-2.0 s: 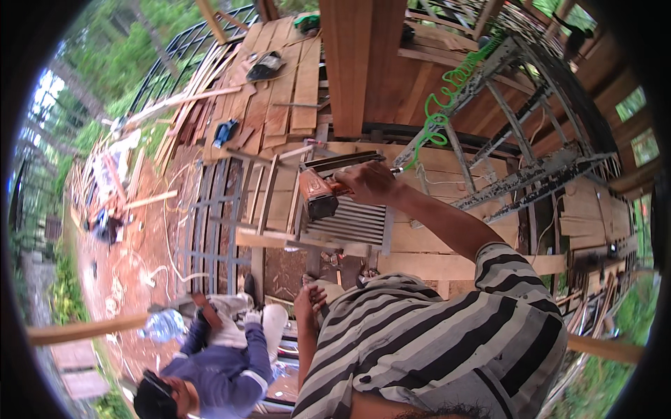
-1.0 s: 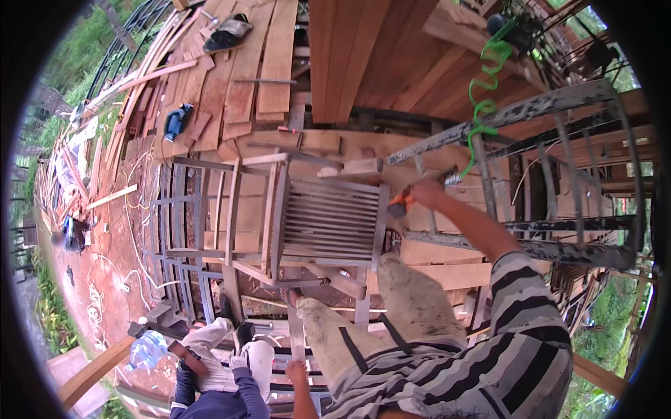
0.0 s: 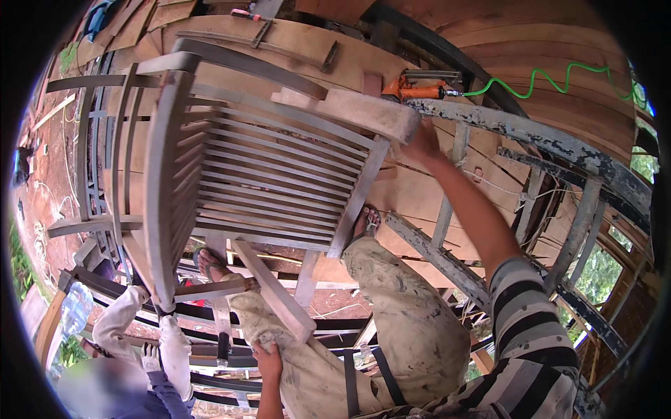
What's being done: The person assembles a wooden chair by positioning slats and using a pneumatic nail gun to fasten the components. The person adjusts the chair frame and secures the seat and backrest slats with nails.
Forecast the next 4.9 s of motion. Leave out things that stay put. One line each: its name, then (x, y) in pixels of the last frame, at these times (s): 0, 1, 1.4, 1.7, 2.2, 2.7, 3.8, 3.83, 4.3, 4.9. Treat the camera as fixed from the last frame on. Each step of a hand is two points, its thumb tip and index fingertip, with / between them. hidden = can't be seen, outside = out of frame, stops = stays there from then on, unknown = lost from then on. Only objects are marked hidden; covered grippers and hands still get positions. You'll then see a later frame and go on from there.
slatted wooden armchair: (222, 168) (222, 168) (222, 168) (222, 181) (224, 192) (222, 191) (233, 175) (232, 174) (230, 178) (205, 198)

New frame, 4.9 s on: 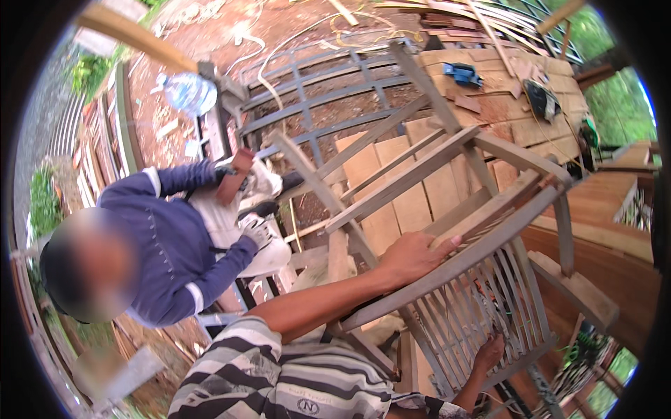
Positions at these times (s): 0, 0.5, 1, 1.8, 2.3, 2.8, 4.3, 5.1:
slatted wooden armchair: (456, 262) (471, 173) (415, 47) outside outside outside outside outside
left hand: (460, 236)/(432, 257) (448, 91)/(421, 141) outside/(362, 7) outside outside outside outside outside
right hand: (492, 336)/(496, 335) (535, 267)/(540, 265) (520, 124)/(525, 126) (428, 20)/(433, 22) outside outside outside outside

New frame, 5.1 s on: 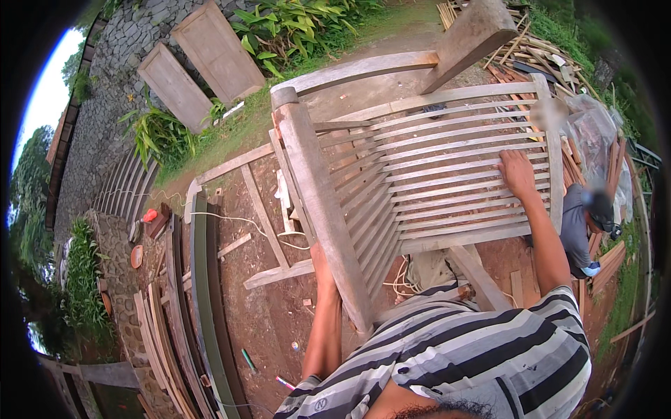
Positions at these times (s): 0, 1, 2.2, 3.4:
slatted wooden armchair: (388, 183) (378, 38) (424, 36) (417, 29)
left hand: (327, 233)/(340, 240) (341, 41)/(345, 43) (417, 35)/(417, 40) (405, 34)/(404, 41)
right hand: (498, 164)/(503, 159) (438, 46)/(443, 45) (441, 33)/(443, 33) (428, 24)/(430, 24)

